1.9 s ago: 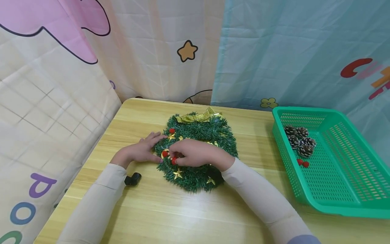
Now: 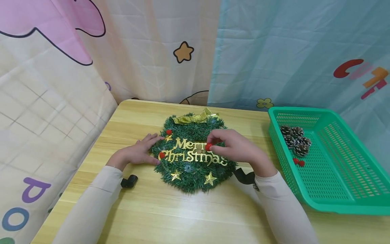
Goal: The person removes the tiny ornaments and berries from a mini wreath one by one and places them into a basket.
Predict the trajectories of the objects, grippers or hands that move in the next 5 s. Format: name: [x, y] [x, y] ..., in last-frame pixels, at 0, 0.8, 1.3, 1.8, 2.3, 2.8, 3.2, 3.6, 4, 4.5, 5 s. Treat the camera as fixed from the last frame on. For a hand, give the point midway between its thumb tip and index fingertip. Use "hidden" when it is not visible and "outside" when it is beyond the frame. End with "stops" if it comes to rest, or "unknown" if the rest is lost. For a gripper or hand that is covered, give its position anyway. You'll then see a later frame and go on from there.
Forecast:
small red berry ornament: [208, 147] [228, 146] [238, 150] [249, 152] [260, 151] [276, 147] [289, 145] [298, 143] [306, 139] [308, 140] [310, 143]
right hand: [208, 148] [228, 148] [238, 152] [248, 154] [260, 154] [276, 150] [289, 148] [298, 144] [307, 139] [310, 140] [311, 144]

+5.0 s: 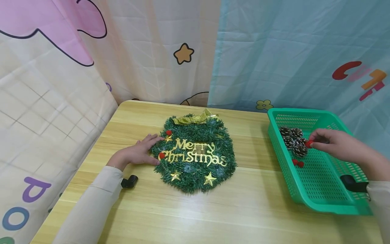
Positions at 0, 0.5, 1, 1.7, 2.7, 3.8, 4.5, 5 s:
small red berry ornament: [309, 144] [313, 149] [312, 153] [310, 159] [309, 162] stops
right hand: [310, 145] [314, 149] [312, 154] [312, 160] [310, 161] [310, 158] [313, 155] [309, 152]

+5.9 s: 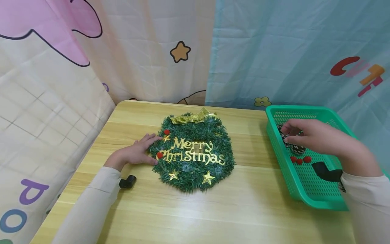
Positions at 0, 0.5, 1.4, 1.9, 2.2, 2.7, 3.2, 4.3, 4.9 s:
right hand: [283, 138] [263, 131] [233, 135] [220, 137] [211, 140] [201, 144] [190, 145] [166, 150] [157, 154]

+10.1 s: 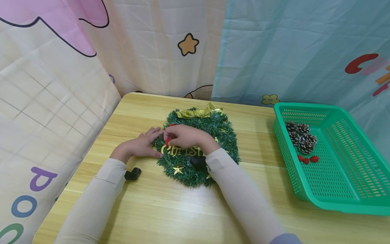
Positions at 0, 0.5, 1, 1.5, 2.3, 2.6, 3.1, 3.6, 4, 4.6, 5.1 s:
small red berry ornament: [168, 142] [170, 141] [174, 140] [178, 140] [194, 138] [200, 136] [209, 137] [221, 135] [229, 135] [241, 135] [258, 136]
right hand: [165, 143] [167, 142] [171, 142] [175, 143] [192, 140] [198, 138] [207, 138] [219, 138] [227, 136] [240, 138] [257, 140]

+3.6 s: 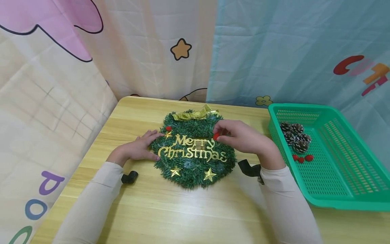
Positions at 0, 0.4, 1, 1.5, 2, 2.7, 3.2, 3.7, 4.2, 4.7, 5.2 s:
small red berry ornament: [216, 136] [224, 136] [236, 135] [253, 136] [264, 138] [276, 143] [280, 146] [286, 144] [295, 143] [300, 143] [307, 145]
right hand: [215, 139] [223, 137] [236, 138] [252, 139] [263, 142] [275, 146] [280, 149] [286, 148] [294, 147] [299, 144] [306, 146]

